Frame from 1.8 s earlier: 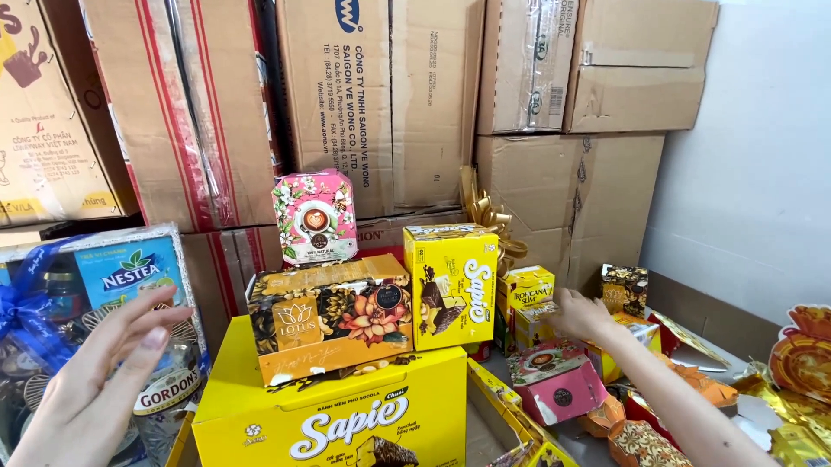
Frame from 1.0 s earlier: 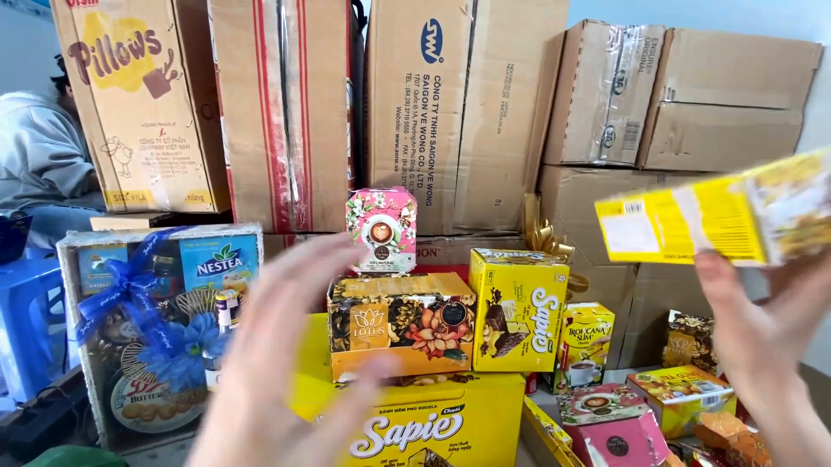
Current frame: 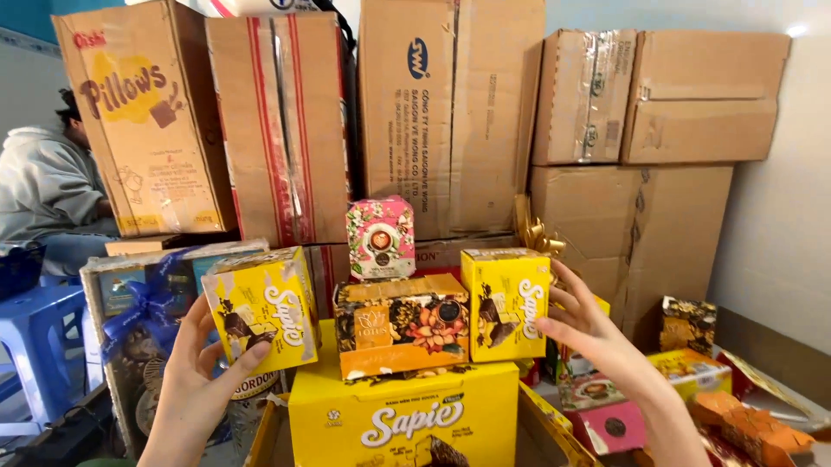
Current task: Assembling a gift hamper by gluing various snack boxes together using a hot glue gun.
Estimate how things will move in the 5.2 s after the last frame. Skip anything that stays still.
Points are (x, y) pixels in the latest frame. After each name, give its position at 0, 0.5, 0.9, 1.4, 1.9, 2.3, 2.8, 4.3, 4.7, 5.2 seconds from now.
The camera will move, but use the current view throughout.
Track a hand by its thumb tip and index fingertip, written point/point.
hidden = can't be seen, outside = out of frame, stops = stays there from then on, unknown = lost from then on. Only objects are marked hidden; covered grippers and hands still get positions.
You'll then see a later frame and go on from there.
small yellow Sapie box with torn patches: (264, 313) (292, 318) (288, 321) (289, 320) (284, 319) (277, 322) (285, 320) stops
large pink octagonal coffee box: (602, 409) (602, 409) (602, 409) (602, 409) (602, 409) (602, 409) (609, 412) (390, 228) (398, 238) (396, 241)
left hand: (262, 339)/(215, 294) (287, 347)/(245, 303) (288, 352)/(243, 307) (290, 355)/(244, 307) (285, 359)/(227, 298) (278, 360)/(232, 298) (285, 360)/(240, 297) stops
right hand: (539, 321)/(552, 262) (533, 319)/(538, 274) (530, 321)/(531, 276) (527, 324)/(527, 287) (526, 327)/(531, 282) (527, 323)/(536, 282) (585, 377)/(633, 375) (430, 172)/(416, 167) (435, 186)/(418, 176) (551, 251)/(547, 222)

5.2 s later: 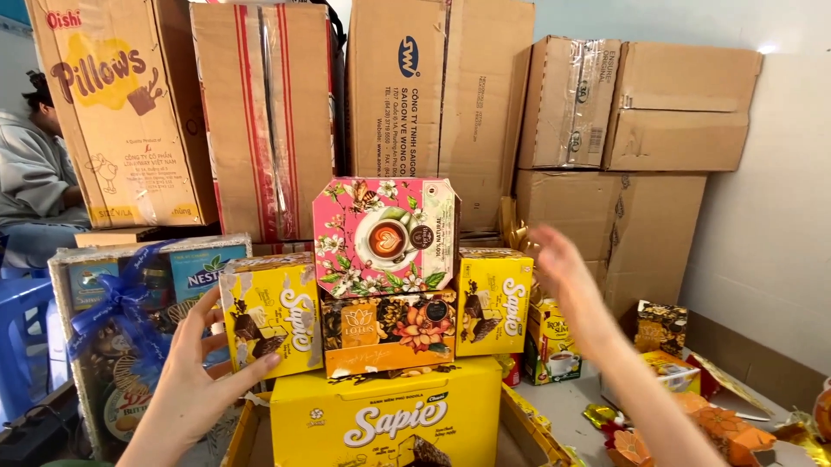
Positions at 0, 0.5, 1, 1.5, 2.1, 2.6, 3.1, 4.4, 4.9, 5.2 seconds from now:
small yellow Sapie box with torn patches: (271, 318) (273, 319) (274, 318) (276, 319) (274, 317) (272, 317) (272, 319) (160, 417) (263, 419) (350, 420)
small yellow Sapie box: (493, 302) (497, 304) (496, 305) (496, 305) (493, 304) (493, 304) (493, 304) (599, 324) (642, 386) (662, 353)
large pink octagonal coffee box: (386, 237) (386, 237) (386, 237) (386, 237) (386, 237) (402, 169) (575, 351) (578, 401) stops
left hand: (271, 351)/(224, 288) (274, 354)/(239, 301) (278, 355)/(247, 311) (279, 359)/(242, 309) (275, 357)/(230, 294) (274, 357)/(223, 291) (275, 359)/(220, 295) (139, 392)/(99, 384) unknown
right hand: (537, 251)/(533, 224) (510, 306)/(523, 281) (508, 309)/(524, 294) (509, 312)/(523, 293) (541, 275)/(570, 235) (426, 166)/(437, 87) (577, 358)/(594, 320) (600, 351)/(631, 318) (638, 407)/(677, 386) (655, 385)/(694, 360)

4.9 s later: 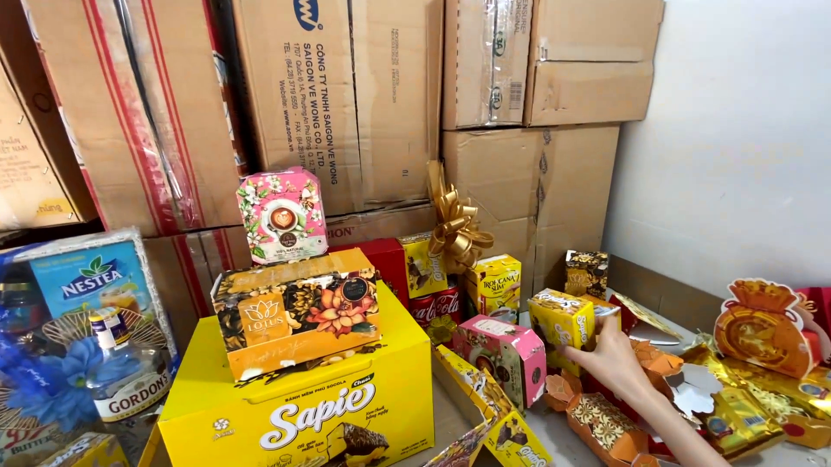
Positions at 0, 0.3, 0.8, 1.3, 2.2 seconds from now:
small yellow Sapie box with torn patches: (175, 431) (270, 416) (488, 384) (513, 340) (536, 398)
small yellow Sapie box: (562, 331) (576, 299) (577, 399) (574, 338) (604, 328)
right hand: (561, 350)/(594, 325) (573, 328)/(605, 301) (574, 414)/(562, 379) (578, 337)/(607, 324) (598, 303)/(619, 292)

